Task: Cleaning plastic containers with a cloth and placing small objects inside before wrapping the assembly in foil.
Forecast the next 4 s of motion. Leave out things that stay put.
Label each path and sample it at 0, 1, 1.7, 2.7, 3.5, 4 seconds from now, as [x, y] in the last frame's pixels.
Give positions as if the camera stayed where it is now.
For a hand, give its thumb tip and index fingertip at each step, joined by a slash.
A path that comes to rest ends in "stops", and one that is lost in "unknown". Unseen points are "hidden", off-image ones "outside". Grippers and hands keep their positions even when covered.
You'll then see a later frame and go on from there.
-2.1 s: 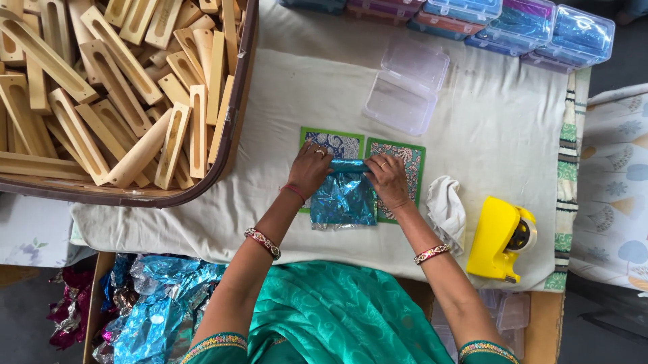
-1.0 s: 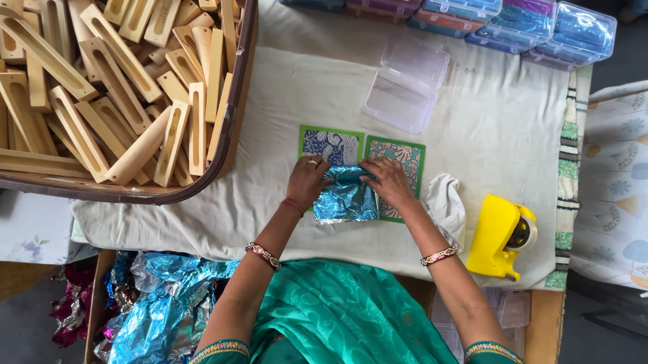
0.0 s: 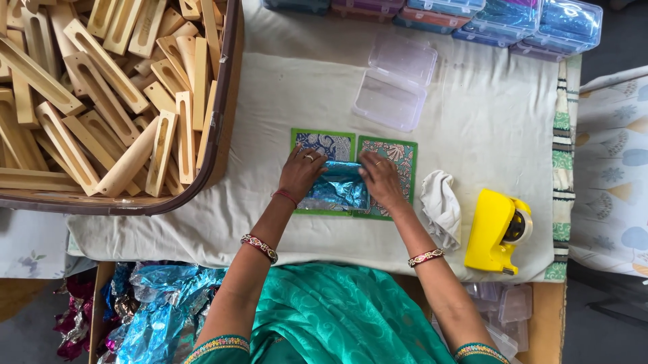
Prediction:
blue foil-wrapped roll: [339, 182] [338, 187] [333, 192] [332, 196] [334, 196] [325, 197]
left hand: [326, 169]/[326, 157] [324, 185]/[321, 170] [319, 185]/[318, 170] [313, 202]/[313, 186] stops
right hand: [359, 169]/[360, 155] [357, 177]/[361, 163] [348, 198]/[351, 183] [348, 207]/[351, 190] [356, 208]/[364, 184] [343, 209]/[340, 190]

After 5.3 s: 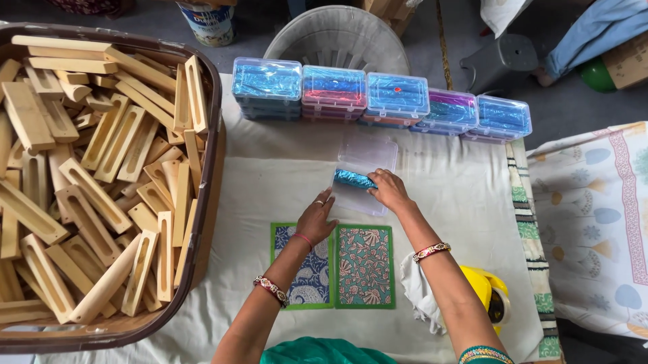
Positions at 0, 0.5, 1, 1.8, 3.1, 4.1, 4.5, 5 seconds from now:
blue foil-wrapped roll: [355, 180] [354, 178] [353, 177] [367, 181] [367, 179] [366, 172] stops
white cleaning cloth: [418, 288] [418, 288] [418, 288] [418, 288] [418, 288] [434, 262] [428, 258] [423, 259]
left hand: [336, 221]/[333, 197] [332, 220]/[334, 203] [328, 219]/[335, 203] [348, 184]/[347, 170] [343, 218]/[332, 196] [285, 294]/[284, 274] [261, 276]/[260, 262] [156, 248]/[141, 239]
right hand: [369, 191]/[369, 179] [367, 190]/[365, 174] [364, 188]/[364, 171] [381, 188]/[388, 193] [348, 192]/[345, 175] [425, 282]/[429, 266] [409, 277]/[421, 264] [407, 275]/[417, 265]

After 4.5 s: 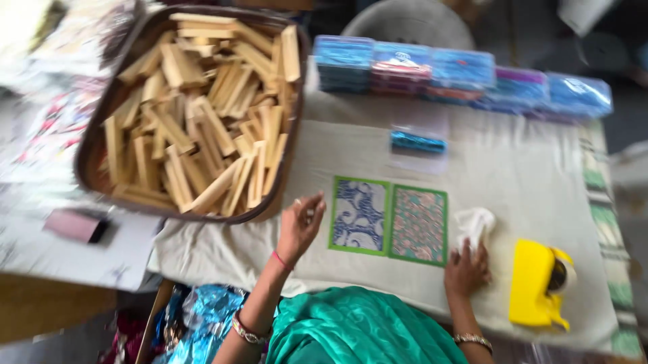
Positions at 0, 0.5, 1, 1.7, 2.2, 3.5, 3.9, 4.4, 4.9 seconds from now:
white cleaning cloth: [473, 227] [464, 230] [466, 232] [469, 233] [475, 232] [474, 231] [476, 229] [473, 246] [473, 246]
slotted wooden holder: [241, 182] [241, 182] [241, 172] [254, 177] [232, 155] [308, 212] [352, 213] [343, 223] [328, 219]
slotted wooden holder: [257, 172] [257, 172] [257, 172] [234, 157] [216, 145] [332, 191] [377, 203] [373, 202] [336, 190]
left hand: [321, 205]/[321, 196] [241, 182]/[230, 175] [245, 177]/[239, 175] [270, 183]/[250, 153] [233, 148]/[235, 145] [299, 230]/[300, 224] [336, 230]/[339, 222] [325, 236]/[330, 231] [310, 236]/[316, 229]
right hand: [453, 251]/[466, 239] [451, 248]/[462, 240] [452, 251]/[462, 243] [454, 253]/[464, 244] [456, 253]/[468, 243] [455, 253]/[468, 242] [456, 248]/[478, 237] [375, 222]/[386, 208] [344, 213]/[349, 203]

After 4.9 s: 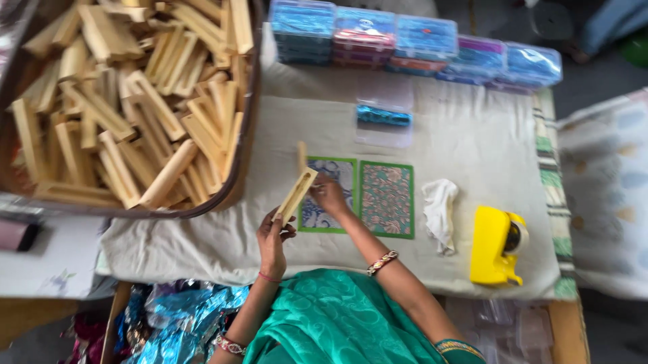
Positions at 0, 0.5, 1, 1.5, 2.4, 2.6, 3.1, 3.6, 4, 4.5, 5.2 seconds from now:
white cleaning cloth: [439, 212] [437, 194] [370, 186] [344, 201] [335, 198] [340, 195] [335, 203] [352, 194] [370, 179] [366, 194] [349, 171]
slotted wooden holder: [296, 196] [354, 195] [347, 196] [355, 191] [354, 191] [357, 191] [355, 192] [352, 194] [350, 197] [345, 195] [342, 199]
slotted wooden holder: [303, 164] [286, 167] stops
left hand: [278, 214]/[284, 207] [341, 216]/[331, 194] [337, 217]/[333, 201] [335, 217]/[334, 202] [330, 214]/[331, 205] [336, 213]/[334, 204] [332, 213]/[331, 205] [336, 216]/[332, 202] [336, 216]/[332, 202] [334, 205]/[334, 212] [336, 215]/[337, 216]
right hand: [313, 188]/[317, 177] [427, 209]/[440, 193] [376, 200]/[367, 183] [346, 213]/[347, 197] [343, 221]/[334, 198] [353, 211]/[342, 191] [345, 226]/[335, 206] [348, 204]/[357, 193] [373, 205]/[366, 187] [372, 210]/[369, 190] [355, 194]/[348, 176]

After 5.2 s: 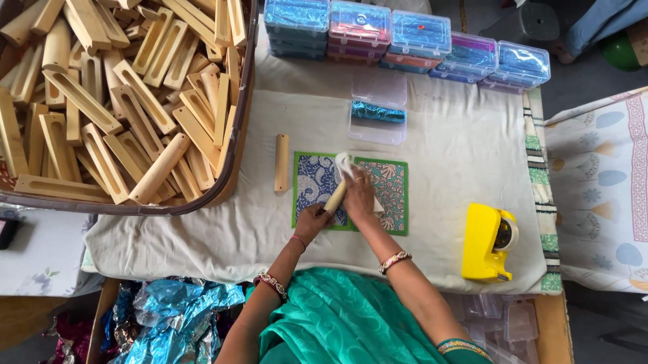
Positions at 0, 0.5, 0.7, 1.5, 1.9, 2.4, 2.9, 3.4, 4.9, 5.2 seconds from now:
white cleaning cloth: [346, 168] [352, 161] [339, 176] [320, 195] [362, 175] [366, 173] [348, 180] [353, 188] [330, 191] [336, 184]
slotted wooden holder: [337, 195] [340, 192] [340, 190] [342, 187] [344, 195] [346, 199] [341, 203] [345, 189] [323, 199] [322, 200]
left hand: [331, 212]/[332, 213] [326, 207]/[329, 208] [323, 203]/[328, 204] [321, 207]/[326, 207] [328, 211]/[332, 207] [336, 200]/[346, 210] [336, 197]/[345, 208] [336, 196]/[345, 204] [314, 197]/[321, 206] [311, 196]/[323, 202]
right hand: [351, 191]/[344, 173] [361, 183]/[352, 165] [343, 200]/[337, 181] [330, 220]/[320, 201] [363, 184]/[360, 169] [360, 188]/[364, 172] [348, 203]/[345, 184] [355, 183]/[355, 177] [331, 214]/[322, 196] [332, 197]/[327, 181]

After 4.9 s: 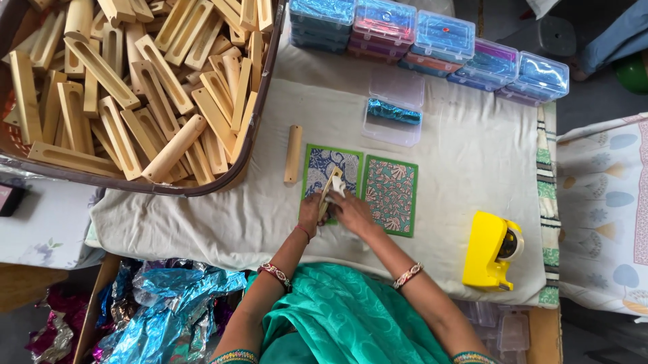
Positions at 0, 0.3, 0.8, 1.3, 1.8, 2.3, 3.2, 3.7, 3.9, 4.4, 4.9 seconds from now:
white cleaning cloth: [337, 186] [343, 179] [329, 208] [318, 190] [312, 201] [334, 171] [334, 181] [338, 174] [336, 185] [322, 223] [321, 214]
slotted wooden holder: [328, 193] [327, 194] [331, 189] [327, 179] [330, 180] [324, 196] [326, 198] [326, 196] [328, 196] [331, 193] [327, 190]
left hand: [319, 190]/[326, 199] [317, 189]/[328, 196] [305, 183]/[324, 192] [306, 191]/[319, 190] [304, 190]/[326, 191] [311, 190]/[325, 188] [310, 190]/[324, 187] [313, 189]/[325, 187] [310, 189]/[326, 187] stops
right hand: [336, 208]/[328, 190] [338, 192]/[334, 175] [330, 225]/[319, 214] [318, 210]/[310, 192] [317, 220]/[318, 208] [335, 171]/[341, 152] [338, 192]/[335, 176] [345, 183]/[335, 172] [339, 192]/[334, 180] [327, 229]/[320, 217] [330, 223]/[321, 207]

